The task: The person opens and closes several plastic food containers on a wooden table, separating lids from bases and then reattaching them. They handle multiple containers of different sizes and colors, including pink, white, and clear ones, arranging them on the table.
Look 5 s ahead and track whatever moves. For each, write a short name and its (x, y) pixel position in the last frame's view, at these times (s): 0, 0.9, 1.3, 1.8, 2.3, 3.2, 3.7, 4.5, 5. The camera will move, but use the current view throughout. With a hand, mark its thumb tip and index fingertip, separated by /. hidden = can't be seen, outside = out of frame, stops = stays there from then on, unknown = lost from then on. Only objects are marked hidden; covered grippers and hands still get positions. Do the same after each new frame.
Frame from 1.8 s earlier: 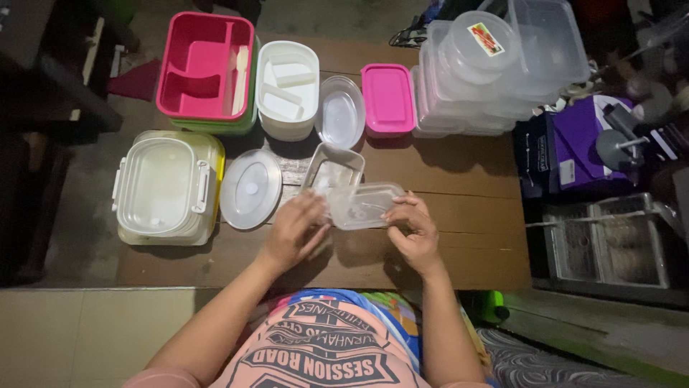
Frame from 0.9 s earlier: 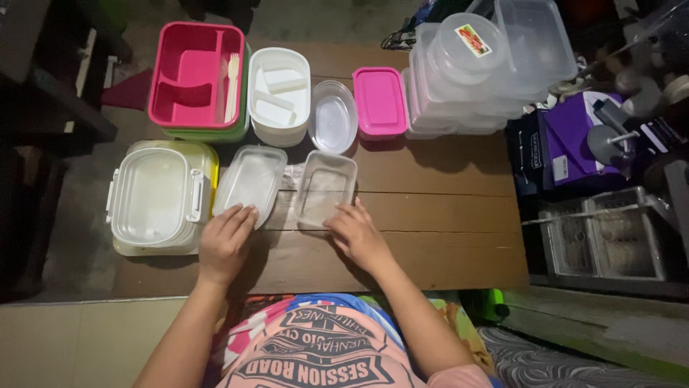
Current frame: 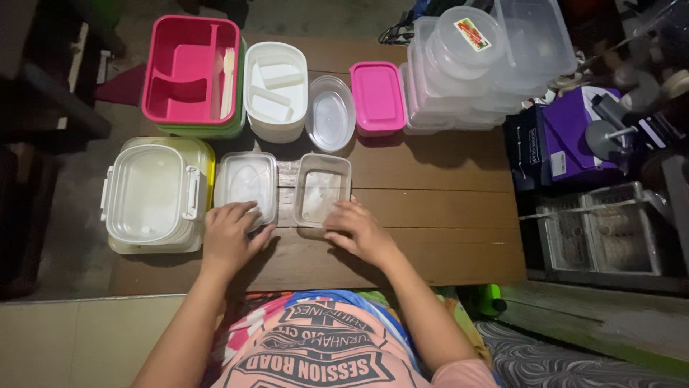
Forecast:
shallow clear rectangular container: (322, 193) (320, 193) (322, 195) (322, 194) (324, 195) (372, 105) (379, 107) stops
pink rectangular lid: (378, 96) (375, 94) (380, 108) (383, 132) (389, 178) (395, 190) (395, 191) (357, 200) (340, 195)
deep clear rectangular container: (379, 134) hidden hidden hidden hidden hidden hidden (331, 209) (320, 200)
left hand: (271, 229)/(258, 215) (311, 234)/(313, 225) (309, 235)/(314, 227) (307, 234)/(315, 226) (308, 234)/(314, 228) (361, 141)/(365, 141) (371, 136)/(373, 137) (323, 200)/(331, 193) (320, 209)/(326, 195)
right hand: (332, 238)/(329, 226) (378, 137)/(376, 127) (382, 150)/(380, 140) (384, 174)/(383, 164) (383, 225)/(387, 215) (386, 236)/(389, 226) (385, 238)/(388, 230) (353, 249)/(355, 239) (337, 246)/(349, 224)

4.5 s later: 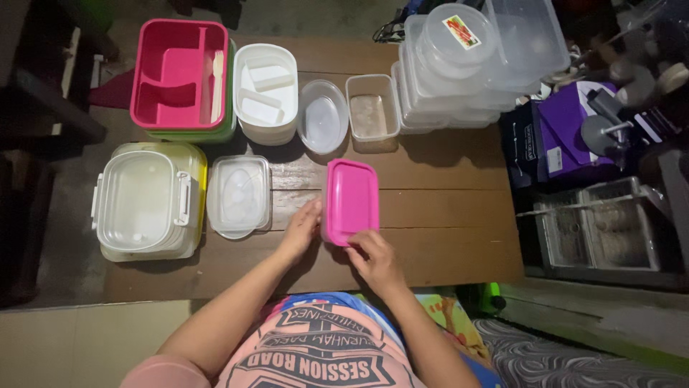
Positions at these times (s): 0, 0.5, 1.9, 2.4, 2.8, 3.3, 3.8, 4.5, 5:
pink rectangular lid: (353, 202) (335, 196) (337, 198) (330, 194) (326, 198) (329, 194) (355, 212) (339, 202) (337, 202)
deep clear rectangular container: (327, 210) (316, 201) (322, 201) (307, 208) (310, 223) (312, 219) (336, 212) (319, 217) (316, 220)
left hand: (319, 202)/(328, 195) (316, 211)/(323, 196) (330, 214)/(324, 188) (295, 191)/(332, 201) (291, 193)/(330, 202) (295, 189)/(332, 198) (335, 248)/(317, 184) (297, 192)/(336, 191) (302, 196)/(338, 199)
right hand: (350, 250)/(352, 240) (333, 248)/(345, 226) (340, 233)/(342, 203) (338, 244)/(338, 214) (339, 239)/(336, 216) (340, 232)/(342, 211) (361, 226)/(365, 182) (336, 235)/(335, 204) (336, 239)/(332, 207)

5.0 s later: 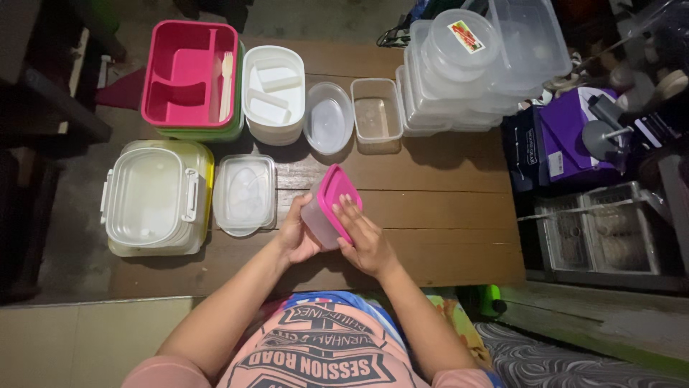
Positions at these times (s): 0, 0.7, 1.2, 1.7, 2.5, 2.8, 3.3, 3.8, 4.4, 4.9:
pink rectangular lid: (340, 202) (337, 201) (349, 194) (387, 178) (384, 199) (381, 203) (375, 203) (376, 201) (290, 194) (241, 182)
deep clear rectangular container: (320, 219) (313, 218) (330, 216) (320, 206) (321, 191) (344, 156) (378, 99) (379, 92) (374, 95) (374, 95)
left hand: (306, 195)/(340, 199) (301, 193)/(335, 200) (307, 201)/(341, 203) (287, 204)/(324, 196) (294, 200)/(305, 198) (317, 165)/(318, 174) (359, 100)/(351, 108) (362, 119)/(336, 101) (277, 198)/(271, 177) (248, 210)/(240, 175)
right hand: (339, 237)/(336, 205) (337, 244)/(333, 214) (355, 221)/(359, 203) (419, 192)/(413, 184) (418, 213)/(412, 213) (411, 215)/(406, 216) (411, 218)/(406, 218) (410, 217)/(406, 217) (321, 226)/(317, 216) (270, 215)/(271, 214)

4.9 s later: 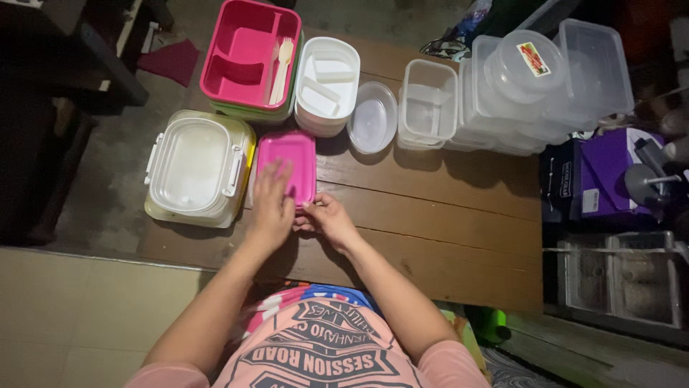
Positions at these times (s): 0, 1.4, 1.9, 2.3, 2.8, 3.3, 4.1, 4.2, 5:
round clear lid with sticker: (531, 61) (530, 56) (533, 56) (494, 96) (400, 174) (367, 194) (365, 196) (364, 196) (397, 189)
round clear tub: (521, 75) (520, 70) (523, 70) (486, 107) (397, 183) (365, 202) (358, 204) (357, 204) (365, 199)
round clear tub: (512, 89) (510, 85) (512, 85) (474, 123) (392, 195) (362, 214) hidden hidden (361, 215)
left hand: (288, 197)/(288, 161) (323, 219)/(319, 197) (325, 222)/(322, 200) (332, 222)/(331, 201) (345, 225)/(342, 191) (362, 234)/(330, 172) (359, 226)/(337, 169) (354, 223)/(335, 167) (359, 229)/(347, 178)
right hand: (306, 205)/(306, 204) (512, 107)/(522, 97) (517, 106)/(524, 101) (485, 152)/(488, 149) (409, 214)/(410, 210) (379, 235)/(380, 225) (346, 228)/(361, 173) (348, 229)/(356, 173) (377, 218)/(396, 153)

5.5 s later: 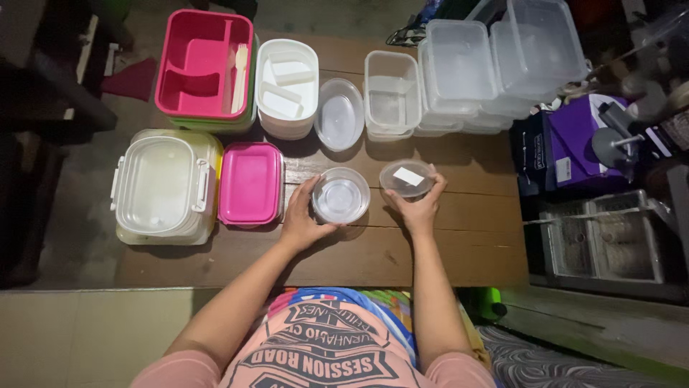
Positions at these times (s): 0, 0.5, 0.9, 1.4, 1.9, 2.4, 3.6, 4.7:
round clear tub: (340, 195) (340, 195) (337, 206) (366, 173) (346, 170) stops
round clear tub: (340, 212) (340, 213) (336, 221) (339, 231) (339, 234) (338, 232) (335, 228) (333, 228)
left hand: (341, 226)/(317, 176) (341, 226)/(313, 173) (340, 238)/(317, 178) (339, 262)/(329, 191) (338, 265)/(332, 197) (338, 262)/(331, 195) (338, 259)/(326, 191) (330, 249)/(328, 198)
right hand: (388, 191)/(431, 172) (383, 191)/(420, 166) (332, 239)/(340, 183) (352, 198)/(379, 149) (335, 194)/(353, 152) (356, 166)/(371, 136) (375, 158)/(387, 141) (329, 254)/(339, 191)

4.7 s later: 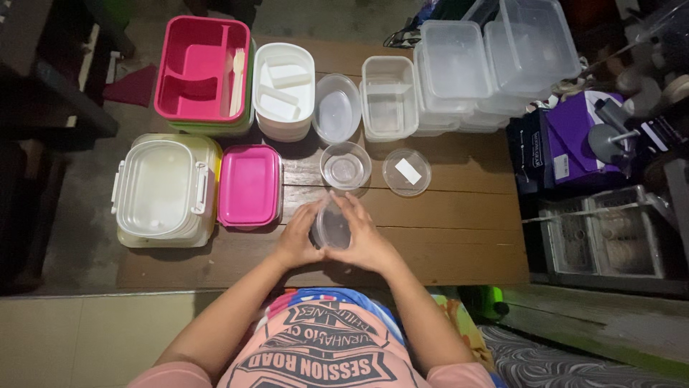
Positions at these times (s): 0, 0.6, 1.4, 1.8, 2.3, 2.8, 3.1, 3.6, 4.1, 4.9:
round clear lid with sticker: (407, 171) (407, 171) (407, 171) (407, 171) (407, 171) (406, 170) (400, 170) (400, 169) (395, 169) (384, 169)
round clear tub: (346, 166) (346, 166) (346, 166) (346, 166) (346, 166) (346, 166) (346, 166) (346, 166) (350, 191) (327, 180)
plain round clear lid: (335, 223) (335, 228) (343, 226) (364, 204) (415, 171) (408, 171) (401, 171) (398, 170) (394, 170) (383, 169)
round clear tub: (331, 230) (330, 234) (333, 233) (335, 228) (338, 226) (338, 224) (338, 218) (349, 170) (349, 185) (326, 176)
left hand: (328, 250)/(325, 200) (332, 259)/(324, 205) (333, 260)/(326, 200) (331, 256)/(325, 202) (335, 255)/(324, 204) (335, 255)/(324, 204) (336, 249)/(322, 198) (356, 198)/(331, 156) (351, 213)/(332, 165) (322, 207)/(326, 197)
right hand: (326, 255)/(335, 192) (331, 261)/(327, 200) (341, 259)/(336, 197) (376, 208)/(370, 186) (423, 175)/(435, 168) (412, 173)/(434, 165) (413, 171)/(429, 163) (407, 176)/(420, 165) (400, 179)/(417, 168) (372, 195)/(399, 169)

